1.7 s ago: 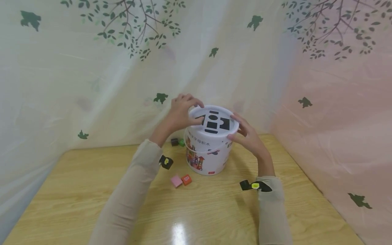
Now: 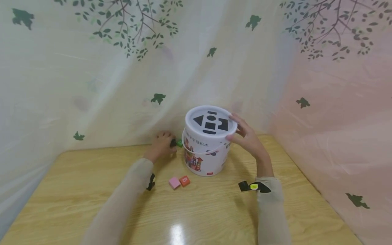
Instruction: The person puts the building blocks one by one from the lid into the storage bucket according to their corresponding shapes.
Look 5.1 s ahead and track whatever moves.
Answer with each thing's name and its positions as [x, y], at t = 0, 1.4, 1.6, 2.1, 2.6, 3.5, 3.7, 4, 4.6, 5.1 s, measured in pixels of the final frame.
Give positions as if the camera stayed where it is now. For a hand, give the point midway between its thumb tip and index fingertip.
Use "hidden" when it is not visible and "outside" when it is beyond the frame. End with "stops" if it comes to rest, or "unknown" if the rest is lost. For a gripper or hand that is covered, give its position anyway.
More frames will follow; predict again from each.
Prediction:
dark brown cylinder block: [173, 143] [168, 153] [169, 154] [170, 135] [177, 111] [209, 108] [209, 108] [212, 109] [213, 112] [212, 113]
left hand: [176, 143] [169, 158] [169, 158] [172, 138] [180, 114] [211, 111] [212, 109] [215, 110] [215, 112] [214, 113]

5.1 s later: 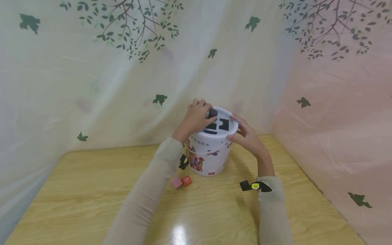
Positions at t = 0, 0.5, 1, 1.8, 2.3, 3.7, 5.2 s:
green cube block: [181, 144] [181, 144] [181, 144] [181, 144] [181, 144] [181, 144] [176, 153]
left hand: [215, 113] [216, 114] [215, 113] [202, 104] [183, 118] [184, 143] [175, 154]

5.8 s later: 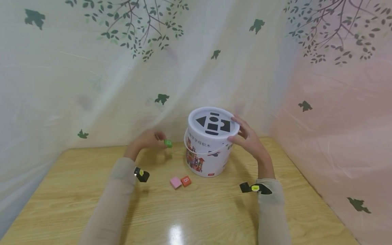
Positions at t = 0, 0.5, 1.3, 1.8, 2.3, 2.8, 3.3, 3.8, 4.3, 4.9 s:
green cube block: [168, 144] [171, 124] [208, 117] [213, 119] [213, 122] [214, 124] hidden hidden hidden hidden
left hand: [167, 144] [169, 126] [205, 118] [210, 120] [211, 122] [211, 124] [209, 120] [189, 122] [181, 148] [187, 172]

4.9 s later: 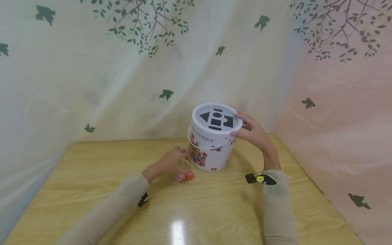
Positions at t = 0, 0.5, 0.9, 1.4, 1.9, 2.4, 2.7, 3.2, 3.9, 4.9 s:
orange-red square block: [190, 176] [189, 175] [190, 174] [189, 168] [184, 142] [206, 106] [216, 96] [221, 101] [220, 104] hidden
left hand: [191, 167] [190, 176] [191, 176] [191, 172] [186, 144] [206, 107] [216, 96] [221, 102] [219, 106] [220, 106]

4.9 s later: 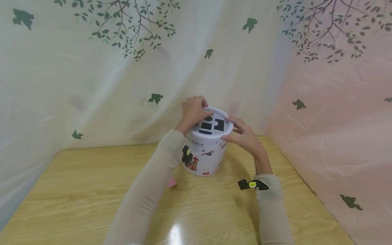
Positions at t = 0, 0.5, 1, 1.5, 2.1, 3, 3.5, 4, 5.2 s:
pink square block: [172, 183] [172, 183] [172, 183] [172, 183] [172, 183] [170, 182] [172, 184] [174, 179] [200, 126]
left hand: [211, 109] [210, 106] [194, 111] [174, 127] [169, 169] [168, 180] [169, 183] [170, 178] [195, 127]

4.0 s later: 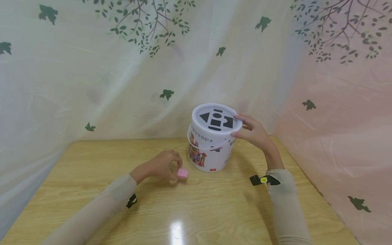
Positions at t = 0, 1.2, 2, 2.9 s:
pink square block: [183, 174] [210, 123] hidden hidden
left hand: [179, 173] [206, 123] [209, 127] [209, 123]

